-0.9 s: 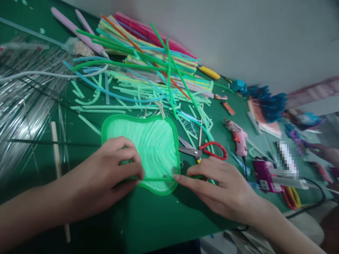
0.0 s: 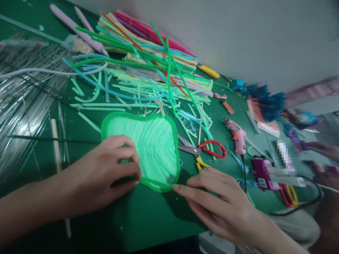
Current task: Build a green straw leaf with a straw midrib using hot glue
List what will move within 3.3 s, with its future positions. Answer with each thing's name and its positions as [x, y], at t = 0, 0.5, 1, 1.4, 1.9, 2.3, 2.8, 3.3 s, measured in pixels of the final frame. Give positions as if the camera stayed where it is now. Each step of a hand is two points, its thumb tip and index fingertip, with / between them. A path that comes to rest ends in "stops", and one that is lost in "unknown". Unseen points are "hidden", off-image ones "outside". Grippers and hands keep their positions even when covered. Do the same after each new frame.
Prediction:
left hand: [138, 175]/[136, 181] [138, 176]/[137, 181] [136, 172]/[137, 179] [138, 174]/[137, 180] [137, 177]/[145, 182] [137, 180]/[150, 183] [139, 179]/[156, 186] [143, 182]/[153, 183]
right hand: [192, 196]/[177, 189] [189, 196]/[172, 191] [184, 180]/[172, 189] [180, 182]/[173, 191] [181, 183]/[173, 193] [180, 183]/[173, 191] [180, 185]/[172, 194] [181, 186]/[172, 192]

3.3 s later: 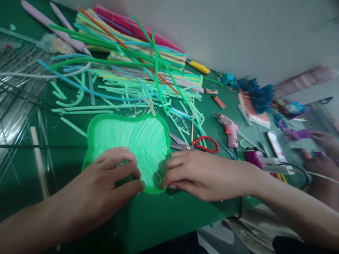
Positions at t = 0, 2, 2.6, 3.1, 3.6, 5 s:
pink hot glue gun: [229, 128] [272, 111] [185, 142] [178, 150] [180, 148] [185, 140]
dark green pipe cleaner: [151, 191] [166, 189] stops
right hand: [173, 186]/[165, 193] [259, 119]/[261, 120] [194, 150]/[190, 140] [189, 154]/[186, 147] [192, 152]/[189, 145] [201, 142]/[194, 138]

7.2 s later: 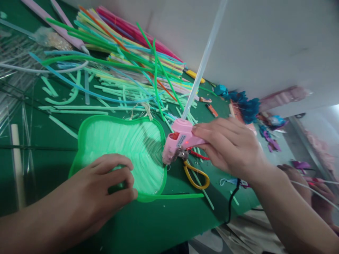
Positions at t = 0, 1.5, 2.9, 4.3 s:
pink hot glue gun: [180, 138] [180, 138] [183, 128] [214, 126]
left hand: [121, 191]/[135, 196] [123, 191]/[136, 196] [123, 191]/[136, 196] [118, 174]/[126, 162]
right hand: [199, 139]/[193, 136] [191, 143]/[191, 136] [195, 135]/[197, 127] [212, 130]/[221, 127]

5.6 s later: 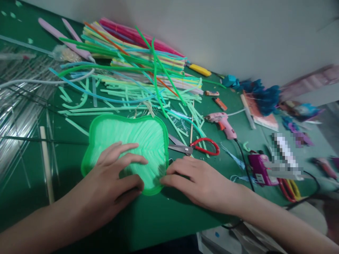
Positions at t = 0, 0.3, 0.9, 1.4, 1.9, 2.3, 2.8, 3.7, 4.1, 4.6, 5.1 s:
dark green pipe cleaner: [158, 190] [160, 189] [163, 184] [165, 181] [166, 178] stops
left hand: [138, 183]/[138, 190] [137, 183]/[139, 189] [136, 183]/[140, 189] [136, 182]/[139, 188] [138, 197]/[159, 197] [150, 203]/[161, 193] [149, 203]/[160, 193] [151, 209]/[160, 200] [158, 216]/[167, 186] [166, 211]/[169, 173] [164, 208]/[166, 172]
right hand: [172, 181]/[163, 181] [184, 184]/[178, 183] [179, 159]/[179, 159] [169, 157]/[168, 158] [163, 156]/[161, 156] [163, 156]/[162, 156] [163, 155]/[160, 148] [163, 155]/[161, 148] [163, 155]/[162, 147] [166, 152]/[162, 146] [164, 151]/[163, 146]

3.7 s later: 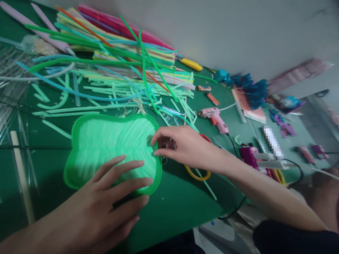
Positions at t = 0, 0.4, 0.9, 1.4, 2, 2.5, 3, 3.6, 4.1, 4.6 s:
light green leaf with dark green border: [114, 155] [114, 154] [114, 154] [114, 153] [114, 153] [114, 152] [115, 154] [120, 155] [137, 138] [180, 151]
left hand: [144, 213]/[152, 202] [151, 218]/[160, 186] [160, 213]/[162, 172] [157, 210]/[159, 172] [159, 214]/[159, 180] [141, 181]/[150, 163] [115, 146]/[123, 129] [130, 133]/[117, 121] [137, 88]/[117, 88] [150, 151]/[142, 139]
right hand: [155, 155]/[153, 147] [155, 154]/[154, 146] [158, 151]/[154, 144] [156, 151]/[155, 146] [158, 150]/[154, 144] [168, 143]/[161, 140] [226, 167]/[215, 164] [176, 195]/[166, 186] [210, 169]/[192, 151] [233, 127]/[208, 115]

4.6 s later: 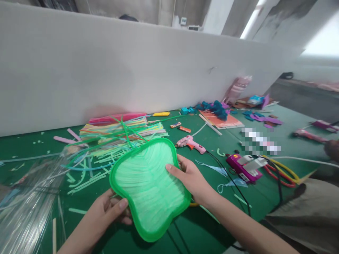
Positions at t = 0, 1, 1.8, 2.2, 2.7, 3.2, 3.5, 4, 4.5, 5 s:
light green leaf with dark green border: [151, 187] [151, 221] [146, 224] [147, 224] [147, 223] [147, 226] [147, 227] [146, 225] [149, 230] [150, 229]
left hand: [131, 194]/[132, 187] [131, 199]/[135, 195] [127, 196]/[134, 191] [128, 196]/[134, 192] [126, 193]/[133, 190] [128, 199]/[134, 188] [128, 199]/[134, 189] [129, 203]/[135, 187] stops
right hand: [167, 164]/[163, 157] [147, 205]/[144, 200] [134, 189]/[133, 190] [132, 193]/[131, 192] [132, 190]/[135, 190] [127, 197]/[128, 194] [128, 197]/[130, 198] [129, 200]/[128, 197] [125, 248]/[122, 223] [125, 247]/[124, 222]

